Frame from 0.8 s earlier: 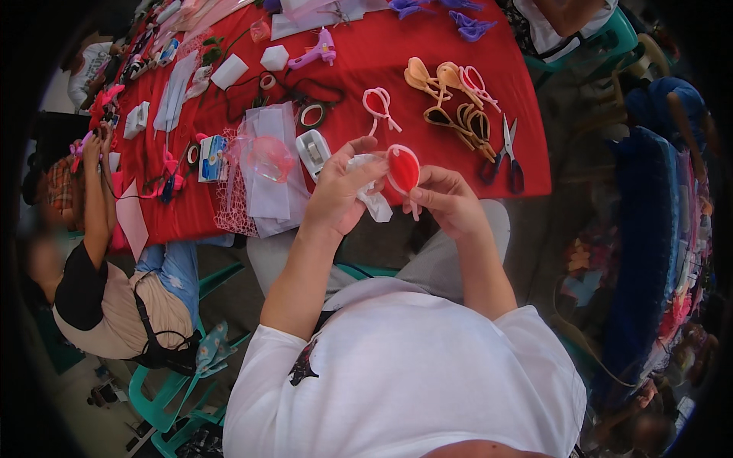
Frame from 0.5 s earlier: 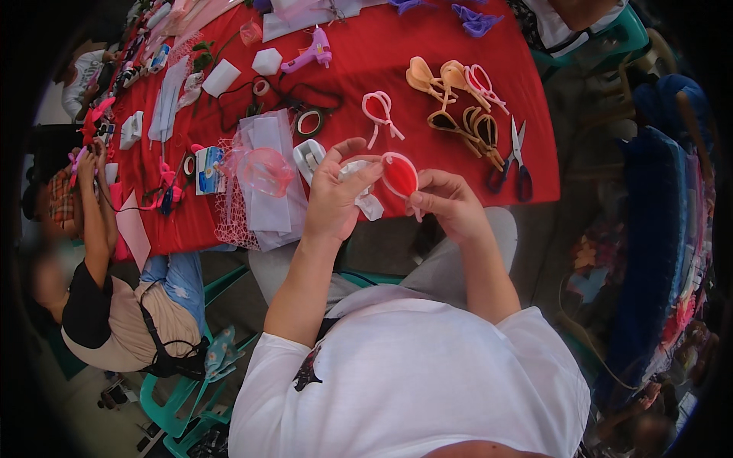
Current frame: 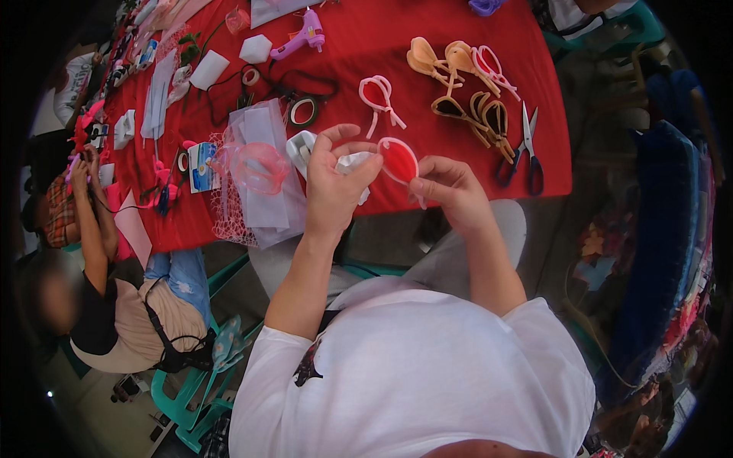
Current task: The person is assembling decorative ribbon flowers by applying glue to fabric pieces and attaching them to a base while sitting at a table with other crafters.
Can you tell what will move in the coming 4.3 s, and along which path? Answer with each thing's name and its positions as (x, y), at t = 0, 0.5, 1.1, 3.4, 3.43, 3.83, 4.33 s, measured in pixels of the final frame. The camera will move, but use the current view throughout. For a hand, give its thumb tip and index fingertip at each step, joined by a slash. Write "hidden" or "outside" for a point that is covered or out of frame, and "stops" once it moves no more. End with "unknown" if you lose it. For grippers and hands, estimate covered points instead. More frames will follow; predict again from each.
red pipe-cleaner petal with pink rim: (397, 160) (402, 175) (408, 235) (428, 199) (428, 199) (427, 194) (425, 190)
crumpled white tissue: (355, 172) (360, 192) (354, 250) (380, 234) (380, 234) (385, 237) hidden
left hand: (377, 158)/(356, 129) (382, 174)/(356, 134) (385, 241)/(347, 185) (416, 221)/(420, 218) (415, 220)/(421, 218) (417, 218)/(423, 217) (415, 217)/(414, 219)
right hand: (413, 183)/(412, 179) (419, 202)/(416, 196) (426, 263)/(425, 254) (414, 202)/(430, 204) (415, 202)/(430, 203) (425, 192)/(431, 194) (410, 203)/(424, 179)

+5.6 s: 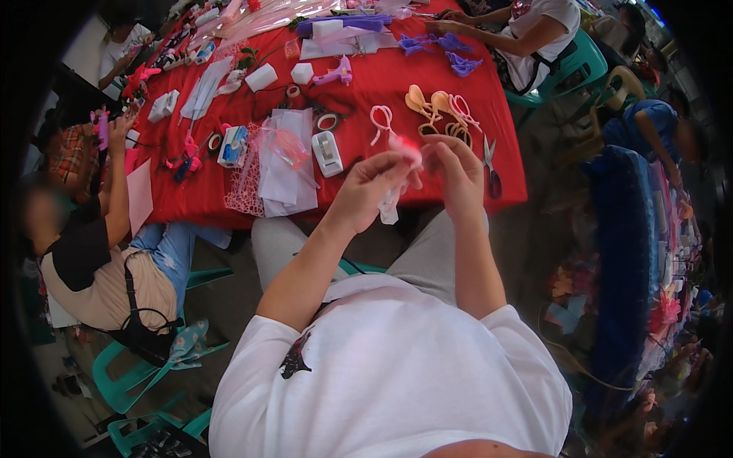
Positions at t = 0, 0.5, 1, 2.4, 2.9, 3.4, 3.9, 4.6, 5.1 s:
red pipe-cleaner petal with pink rim: (405, 150) (407, 188) (376, 153) (402, 131) (402, 131) (403, 132) (408, 132) (405, 134) (381, 117)
crumpled white tissue: (389, 206) (371, 189) (359, 177) (380, 152) (382, 151) (382, 154) (384, 152) (383, 154) (362, 137)
left hand: (403, 166)/(413, 165) (387, 171)/(394, 162) (376, 166)/(367, 164) (397, 138)/(378, 128) (397, 136)/(379, 128) (398, 138)/(381, 128) (404, 147)/(387, 133) (401, 152)/(382, 141) (379, 130)/(368, 123)
right hand: (440, 147)/(429, 139) (430, 185)/(430, 167) (435, 173)/(433, 167) (404, 144)/(405, 145) (405, 144)/(406, 144) (409, 144)/(408, 145) (412, 144)/(412, 144) (405, 150)/(406, 145) (470, 110)/(473, 109)

